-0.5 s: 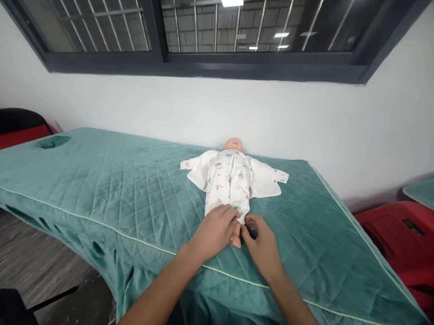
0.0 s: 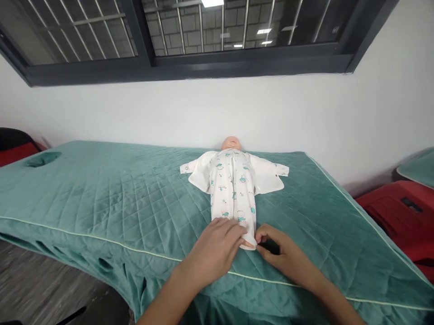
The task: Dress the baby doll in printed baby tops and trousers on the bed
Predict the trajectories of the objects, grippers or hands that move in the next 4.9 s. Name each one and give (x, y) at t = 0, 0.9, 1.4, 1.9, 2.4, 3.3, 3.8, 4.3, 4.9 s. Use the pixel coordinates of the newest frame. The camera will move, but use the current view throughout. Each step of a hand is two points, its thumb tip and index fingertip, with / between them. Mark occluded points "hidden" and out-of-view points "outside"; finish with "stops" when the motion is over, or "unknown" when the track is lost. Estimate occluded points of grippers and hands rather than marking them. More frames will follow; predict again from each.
printed baby trousers: (233, 192) (232, 188) (233, 180) (232, 184) (232, 185) (231, 179) (229, 179) (227, 177) (231, 189)
printed long-sleeved baby top: (257, 173) (257, 173) (257, 173) (257, 173) (257, 173) (257, 173) (257, 173) (257, 173) (250, 160)
left hand: (241, 236)/(247, 236) (216, 153)/(219, 152) (216, 158)/(217, 159) (216, 157)/(214, 159) (217, 154)/(216, 157) (221, 151)/(219, 155) (218, 152)/(222, 151) (217, 156)/(225, 151) (210, 176)/(213, 164)
right hand: (261, 244)/(259, 244) (248, 151)/(247, 149) (248, 159)/(247, 159) (248, 163)/(249, 163) (247, 161)/(249, 165) (238, 151)/(243, 156) (237, 149)/(241, 152) (238, 150)/(234, 150) (250, 167)/(246, 161)

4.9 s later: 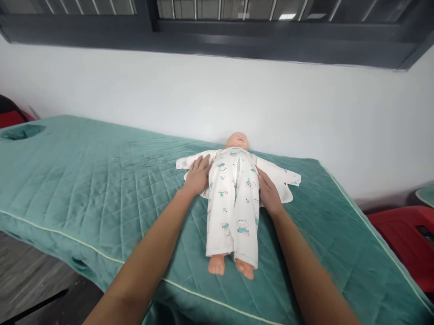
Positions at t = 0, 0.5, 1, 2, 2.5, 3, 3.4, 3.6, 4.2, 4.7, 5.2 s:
printed long-sleeved baby top: (265, 171) (266, 176) (266, 176) (266, 179) (266, 179) (266, 183) (265, 183) (266, 182) (258, 177) (251, 168) (245, 167)
left hand: (209, 176)/(215, 163) (204, 188)/(211, 179) (210, 202)/(215, 199) (220, 199)/(222, 192) (208, 199)/(210, 205) (198, 187)/(201, 185) (192, 182)/(184, 180) (190, 181)/(189, 183) (194, 173)/(194, 177) (224, 184)/(225, 178) (239, 157)/(240, 154)
right hand: (258, 174)/(253, 165) (259, 190)/(258, 178) (252, 199)/(248, 189) (246, 207)/(245, 205) (253, 205)/(252, 209) (275, 191)/(272, 192) (283, 193)/(291, 196) (284, 183)/(287, 187) (264, 163)/(265, 170) (250, 150)/(250, 149) (251, 151)/(249, 154)

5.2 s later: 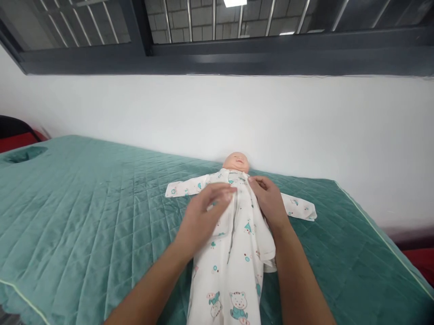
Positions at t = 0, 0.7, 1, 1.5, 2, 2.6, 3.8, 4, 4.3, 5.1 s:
left hand: (230, 193)/(232, 187) (231, 170)/(232, 174) (233, 166)/(234, 170) (233, 172)/(237, 172) (235, 172)/(236, 173) (234, 172)/(236, 174) (232, 176)/(239, 178) (232, 176)/(238, 177) (231, 174)/(236, 175) (223, 176)/(232, 177)
right hand: (248, 178)/(247, 180) (249, 179)/(247, 183) (249, 181)/(246, 179) (242, 176)/(240, 176) (241, 172)/(236, 171) (236, 177)/(237, 175) (242, 179)/(237, 181) (242, 179)/(236, 179) (244, 180)/(235, 178) (239, 183)/(232, 178)

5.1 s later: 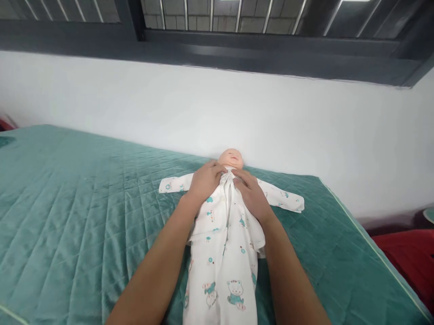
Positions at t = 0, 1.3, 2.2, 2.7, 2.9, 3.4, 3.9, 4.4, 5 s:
left hand: (219, 172)/(227, 173) (229, 184)/(230, 186) (233, 186)/(232, 186) (236, 188)/(231, 192) (233, 190)/(229, 188) (230, 189)/(225, 188) (229, 187)/(228, 183) (227, 188)/(228, 182) (227, 191)/(226, 193)
right hand: (236, 179)/(228, 174) (238, 190)/(238, 190) (236, 190)/(235, 187) (228, 199)/(232, 190) (227, 199)/(231, 189) (225, 200)/(229, 185) (226, 200)/(228, 185) (226, 199)/(229, 184) (233, 207)/(237, 205)

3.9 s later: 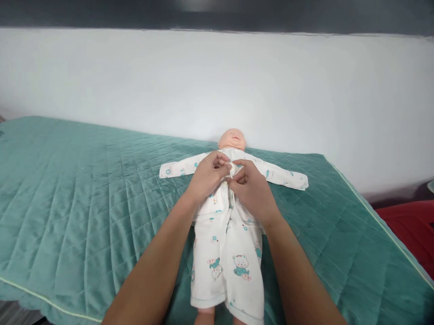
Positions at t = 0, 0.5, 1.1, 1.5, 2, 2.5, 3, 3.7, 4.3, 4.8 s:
left hand: (232, 166)/(231, 162) (230, 168)/(230, 161) (230, 170)/(229, 172) (228, 188)/(227, 192) (240, 186)/(236, 187) (241, 184)/(236, 186) (242, 185)/(235, 187) (239, 185)/(239, 180) (230, 187)/(236, 183) (236, 186)/(236, 181)
right hand: (230, 179)/(231, 164) (230, 179)/(232, 164) (237, 186)/(241, 184) (237, 184)/(254, 198) (235, 175)/(243, 194) (239, 170)/(240, 192) (244, 176)/(242, 191) (246, 174)/(244, 190) stops

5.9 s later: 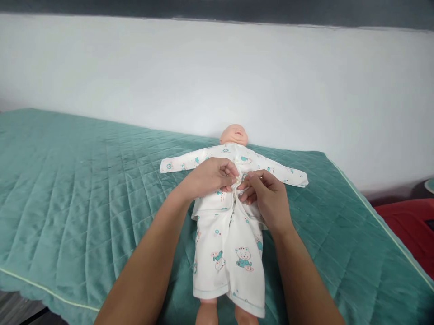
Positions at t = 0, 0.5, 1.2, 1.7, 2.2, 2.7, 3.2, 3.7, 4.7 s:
left hand: (236, 182)/(237, 179) (239, 181)/(237, 180) (240, 183)/(238, 187) (228, 186)/(237, 183) (233, 185)/(238, 181) (236, 176)/(236, 180) (222, 213)/(227, 205) (221, 215)/(230, 205) (192, 211)/(197, 208)
right hand: (248, 170)/(247, 181) (245, 174)/(245, 182) (243, 175)/(241, 179) (244, 176)/(243, 178) (251, 172)/(248, 176) (260, 171)/(256, 174) (233, 194)/(237, 172) (240, 227)/(232, 209) (257, 223)/(248, 218)

